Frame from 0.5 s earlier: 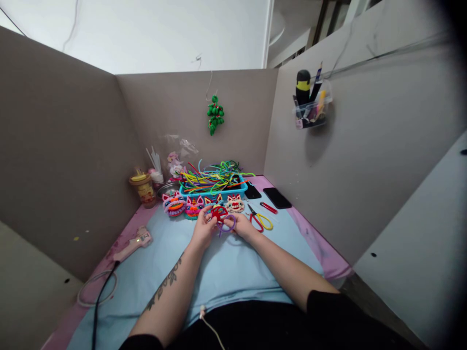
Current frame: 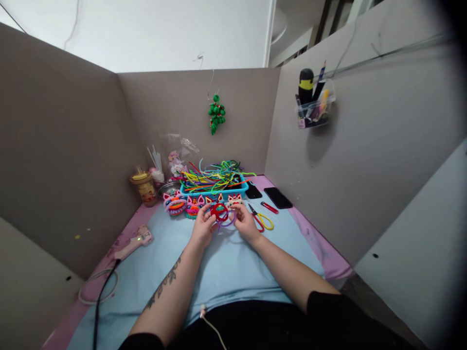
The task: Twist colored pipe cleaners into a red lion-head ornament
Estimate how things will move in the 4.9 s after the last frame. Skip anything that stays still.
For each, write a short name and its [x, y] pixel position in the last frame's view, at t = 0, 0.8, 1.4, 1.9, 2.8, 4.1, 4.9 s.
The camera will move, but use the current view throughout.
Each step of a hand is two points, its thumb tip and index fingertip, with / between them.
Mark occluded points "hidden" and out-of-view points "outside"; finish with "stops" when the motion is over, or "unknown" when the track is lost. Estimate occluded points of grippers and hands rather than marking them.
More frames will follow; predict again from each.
purple pipe cleaner: [228, 223] [227, 221] [220, 234] [217, 234] [217, 226] [233, 227] [229, 221]
right hand: [230, 216]/[231, 209] [236, 215]/[231, 211] [227, 220]/[224, 221] [228, 222]/[224, 214] [231, 218]/[229, 220] [228, 217]/[227, 217] [231, 215]/[231, 210]

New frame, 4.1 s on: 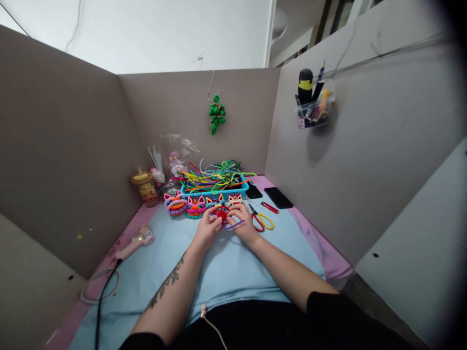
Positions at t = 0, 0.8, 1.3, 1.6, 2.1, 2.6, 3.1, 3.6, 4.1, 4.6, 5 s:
purple pipe cleaner: [233, 227] [229, 221] [220, 219] [215, 228] [219, 239] [229, 242] [235, 238] [236, 236] [238, 222] [238, 221] [229, 215]
left hand: [223, 218]/[218, 209] [222, 215]/[212, 208] [218, 213]/[209, 208] [215, 212]/[207, 209] [222, 216]/[214, 210] [224, 219]/[217, 210] [222, 219]/[216, 211] [223, 218]/[215, 210] [223, 218]/[213, 209] [219, 215]/[210, 210] [219, 216]/[210, 212]
right hand: [229, 216]/[227, 217] [231, 215]/[231, 210] [219, 231]/[214, 232] [218, 250]/[210, 253] [228, 217]/[225, 213] [229, 217]/[226, 217] [226, 220]/[222, 219] [228, 217]/[224, 217] [227, 217]/[228, 220] [228, 219]/[225, 214] [222, 226]/[217, 226]

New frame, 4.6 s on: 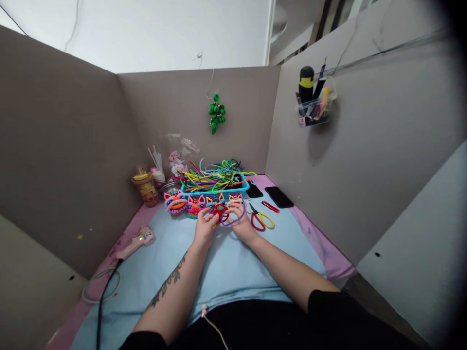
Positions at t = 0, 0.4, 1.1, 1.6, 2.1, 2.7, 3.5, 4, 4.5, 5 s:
purple pipe cleaner: [239, 220] [230, 214] [234, 203] [229, 203] [232, 202] [225, 202] [229, 201] [232, 208] stops
left hand: [219, 214]/[210, 209] [220, 215]/[210, 211] [225, 219]/[215, 210] [222, 216]/[213, 208] [223, 215]/[217, 212] [220, 212]/[219, 215] [226, 217]/[220, 212] [223, 216]/[219, 213] [221, 215]/[219, 212] [221, 214]/[218, 207]
right hand: [229, 218]/[226, 213] [222, 225]/[218, 225] [231, 212]/[230, 212] [226, 216]/[228, 219] [231, 211]/[232, 213] [226, 217]/[227, 219] [228, 215]/[228, 217] [229, 214]/[227, 212] stops

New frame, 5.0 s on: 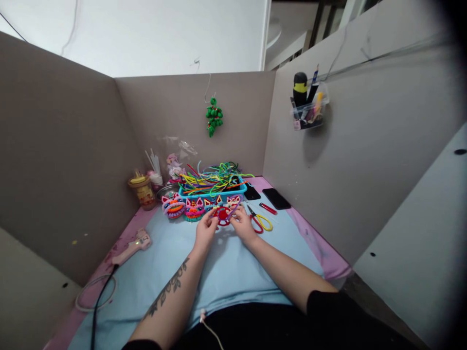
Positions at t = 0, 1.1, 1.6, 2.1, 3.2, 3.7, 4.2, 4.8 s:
red pipe-cleaner ornament frame: [224, 216] [217, 215] [218, 215] [219, 216] [230, 226] [225, 223] stops
purple pipe cleaner: [233, 211] [220, 219] [222, 219] [222, 219] [240, 215] [240, 216] [237, 223] [234, 230]
left hand: [219, 218]/[216, 210] [216, 216]/[208, 210] [217, 216]/[208, 210] [218, 216]/[209, 211] [227, 223]/[224, 217] [224, 221]/[218, 217] stops
right hand: [228, 217]/[227, 215] [284, 203]/[286, 192] [288, 210]/[285, 199] [286, 205]/[284, 195] [244, 210]/[242, 203] [245, 207]/[243, 205] [237, 214]/[233, 213] [228, 224]/[229, 226]

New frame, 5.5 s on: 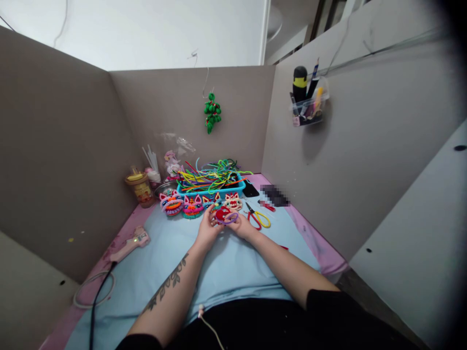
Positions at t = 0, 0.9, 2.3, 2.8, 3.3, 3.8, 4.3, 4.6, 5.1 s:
purple pipe cleaner: [228, 222] [222, 212] [216, 224] [215, 227] [230, 234] [236, 228] [239, 228] [239, 221] [238, 221]
left hand: [227, 225]/[215, 206] [224, 226]/[215, 208] [216, 215]/[212, 208] [215, 215]/[212, 207] [220, 217]/[220, 210] [221, 218]/[221, 211] [223, 219]/[223, 212] stops
right hand: [224, 222]/[227, 219] [225, 226]/[217, 222] [217, 240]/[213, 243] [225, 232]/[214, 225] [228, 217]/[224, 217] stops

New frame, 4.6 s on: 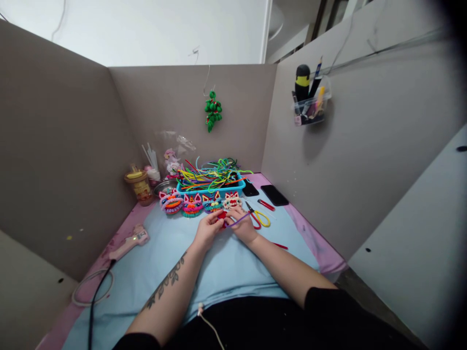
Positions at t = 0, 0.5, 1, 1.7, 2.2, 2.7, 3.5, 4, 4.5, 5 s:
purple pipe cleaner: [239, 221] [238, 220] [238, 219] [236, 213] [232, 211] [227, 211] [223, 210] [223, 210] [222, 211] [223, 205]
left hand: [226, 221]/[223, 211] [225, 219]/[223, 210] [225, 219]/[223, 210] [226, 219]/[225, 211] [219, 214]/[214, 206] [215, 214]/[209, 206] [223, 217]/[217, 207] stops

